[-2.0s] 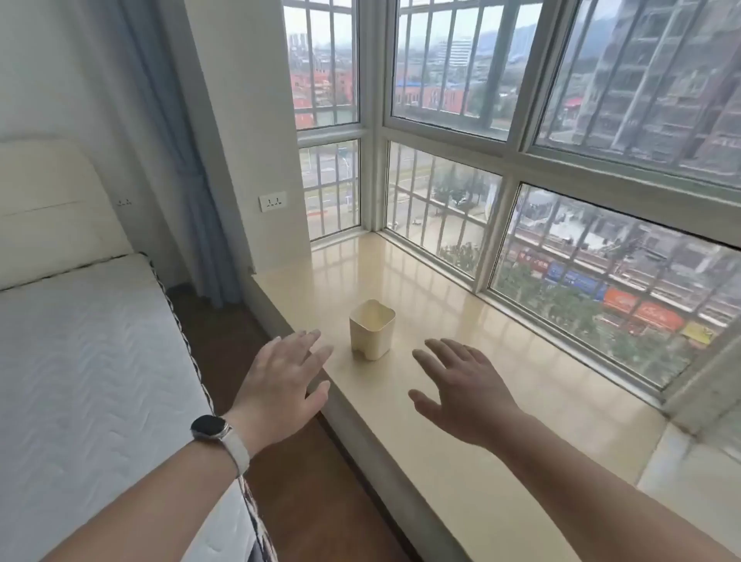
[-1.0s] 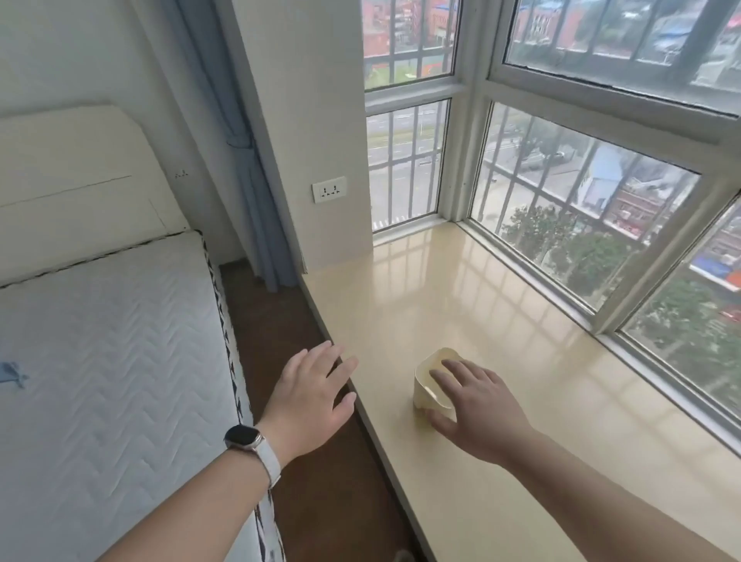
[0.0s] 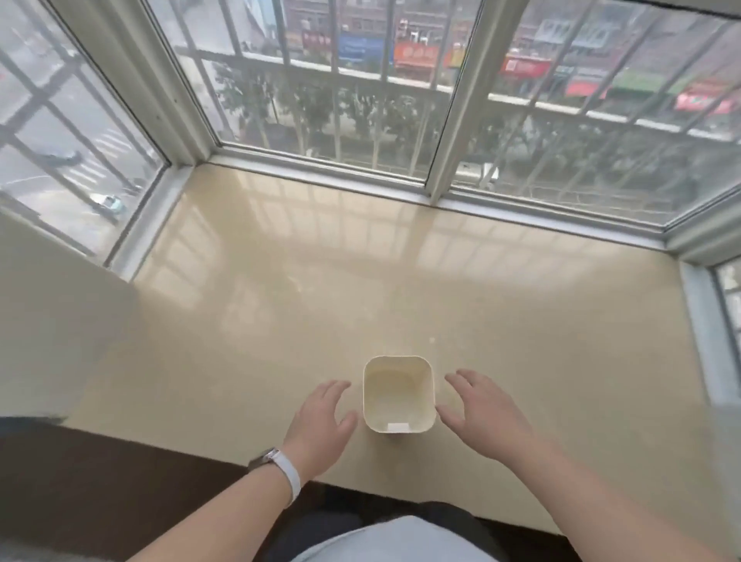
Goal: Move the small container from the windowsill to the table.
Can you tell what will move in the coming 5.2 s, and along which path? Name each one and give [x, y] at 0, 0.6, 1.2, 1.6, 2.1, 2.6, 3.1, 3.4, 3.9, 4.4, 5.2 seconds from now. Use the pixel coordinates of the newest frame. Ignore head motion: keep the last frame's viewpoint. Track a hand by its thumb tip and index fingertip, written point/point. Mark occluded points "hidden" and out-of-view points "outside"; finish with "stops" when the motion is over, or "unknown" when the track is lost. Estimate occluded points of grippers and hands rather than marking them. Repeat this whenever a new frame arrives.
small cream plastic container: [398, 395] [398, 398] [407, 385] [452, 372] [684, 512] outside hidden hidden hidden hidden hidden
left hand: [351, 409]/[347, 380] [372, 396]/[367, 365] [388, 379]/[388, 346] [428, 362]/[435, 318] [658, 523]/[690, 425] outside unknown
right hand: [438, 402]/[446, 371] [433, 380]/[433, 375] [448, 376]/[428, 376] [507, 381]/[489, 365] outside unknown

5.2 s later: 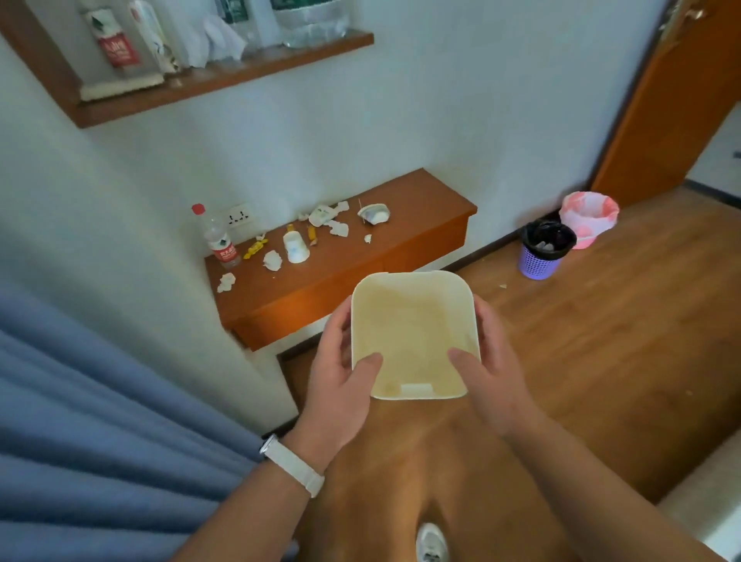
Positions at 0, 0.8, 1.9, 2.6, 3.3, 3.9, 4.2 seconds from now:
small cream plastic container: [415, 335] [615, 230] [586, 111] [512, 125] [425, 138] [409, 153] [407, 152]
left hand: [382, 345]/[363, 295] [584, 230]/[582, 190] [573, 115]/[564, 92] [510, 122]/[495, 107] [415, 137]/[404, 124] [402, 149]/[391, 144] [400, 150]/[388, 145]
right hand: [448, 348]/[454, 291] [648, 241]/[670, 199] [606, 113]/[613, 81] [530, 124]/[521, 105] [437, 133]/[430, 118] [420, 146]/[413, 136] [417, 146]/[412, 136]

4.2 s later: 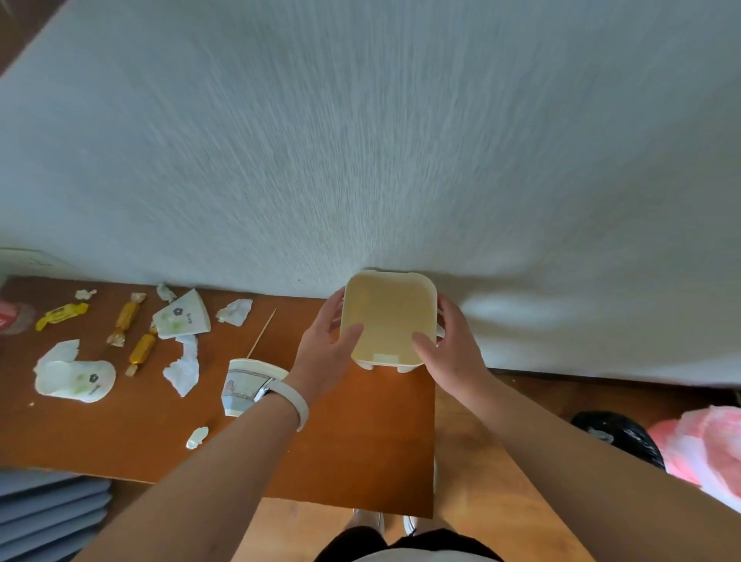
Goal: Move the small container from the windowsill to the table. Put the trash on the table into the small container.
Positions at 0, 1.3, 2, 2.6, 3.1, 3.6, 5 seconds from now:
flattened paper cup with grey pattern: [251, 386] [251, 386] [238, 391] [224, 393] [351, 322] [390, 326] hidden
small white paper wad: [197, 437] [197, 437] hidden hidden [298, 328] [347, 312] hidden
left hand: [360, 323]/[351, 288] [212, 472]/[203, 433] [183, 460]/[196, 442] [189, 434]/[198, 423] [293, 329]/[304, 318] [353, 309]/[363, 299] [156, 384]/[157, 360]
right hand: [409, 334]/[425, 291] [288, 462]/[277, 423] [221, 427]/[226, 373] [208, 428]/[217, 371] [333, 348]/[363, 289] [375, 343]/[389, 295] [234, 373]/[228, 350]

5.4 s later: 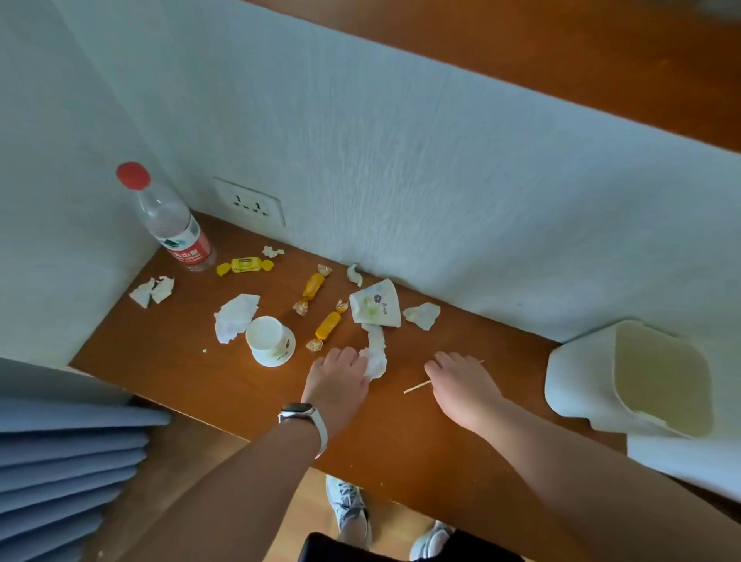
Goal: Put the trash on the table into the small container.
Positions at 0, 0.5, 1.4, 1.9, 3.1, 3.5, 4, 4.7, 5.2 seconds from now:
wooden toothpick: [431, 381] [431, 387] [690, 354] hidden hidden hidden hidden hidden hidden
crumpled white tissue: [374, 364] [384, 368] [693, 374] hidden hidden hidden hidden hidden hidden
small white tissue strip: [375, 336] [375, 336] [375, 336] [375, 336] [370, 339] [378, 357] [483, 351] [718, 395] [694, 383]
white paper cup with flower print: [270, 341] [270, 341] [270, 341] [270, 341] [272, 339] [278, 341] [411, 328] [668, 344] [637, 354]
left hand: [367, 372]/[362, 360] [374, 380]/[375, 380] [691, 380]/[680, 374] [667, 385]/[658, 363] [281, 348]/[254, 311] [282, 340]/[255, 309] [432, 337]/[409, 292] [697, 379]/[689, 340] [675, 395]/[682, 333]
right hand: [436, 380]/[428, 368] [448, 393]/[446, 388] [734, 389]/outside [731, 397]/[712, 390] [370, 356]/[360, 330] [379, 356]/[370, 348] [483, 350]/[472, 343] outside/[740, 405] [710, 392]/[708, 388]

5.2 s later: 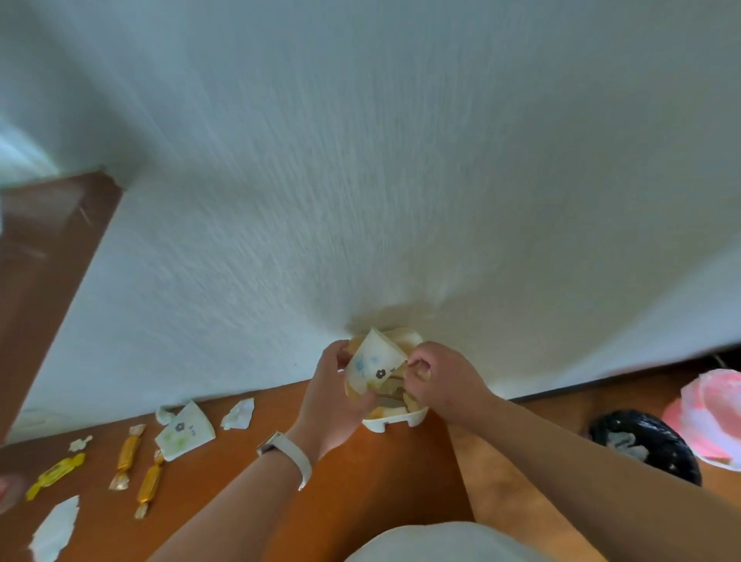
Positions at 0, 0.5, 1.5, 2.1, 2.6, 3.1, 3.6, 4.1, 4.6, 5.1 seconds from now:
white paper cup with flower print: [374, 362] [390, 377] stops
orange wrapped candy: [149, 483] [149, 483] [149, 483] [149, 483] [148, 480] [152, 478] [241, 433] [372, 390] [393, 409] hidden
crumpled white tissue piece: [239, 415] [239, 415] [239, 415] [239, 415] [231, 428] [226, 448] [289, 423] [410, 375] hidden hidden
left hand: [381, 391]/[355, 343] [380, 398]/[356, 341] [169, 513]/[161, 470] [122, 520]/[123, 489] [138, 487]/[136, 485] [146, 485]/[147, 479] [240, 442]/[236, 437] [371, 395]/[373, 376] [373, 389]/[369, 368] [246, 452]/[246, 426]
right hand: [406, 372]/[407, 368] [408, 379]/[412, 375] [226, 475]/[231, 438] [207, 463]/[209, 432] [234, 435]/[230, 418] [231, 448]/[226, 452] [292, 422]/[290, 430] [417, 381]/[417, 379] [406, 382]/[402, 364] [322, 424]/[327, 403]

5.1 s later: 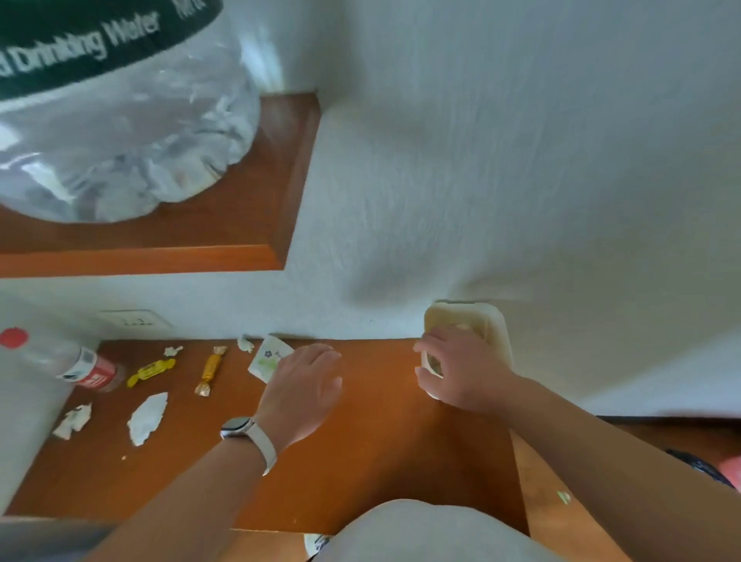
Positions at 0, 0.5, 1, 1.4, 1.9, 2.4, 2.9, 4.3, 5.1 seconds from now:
tiny white tissue scrap: [278, 396] [278, 396] [279, 405] [279, 412] [334, 389] [473, 363] hidden hidden hidden
flat white tissue piece: [147, 418] [147, 418] [154, 414] [170, 412] [252, 376] [420, 344] [472, 347] hidden hidden
left hand: [339, 378]/[339, 357] [180, 431]/[175, 399] [145, 430]/[151, 413] [162, 420]/[170, 413] [255, 377]/[260, 372] [418, 349]/[423, 345] [464, 355]/[460, 336] [194, 381]/[195, 371] [200, 383]/[202, 381]
right hand: [416, 367]/[417, 353] [274, 405]/[273, 379] [262, 410]/[261, 397] [269, 415]/[271, 411] [324, 392]/[322, 393] [466, 365]/[468, 360] [502, 361]/[504, 355] [243, 375]/[260, 348] [249, 379]/[275, 348]

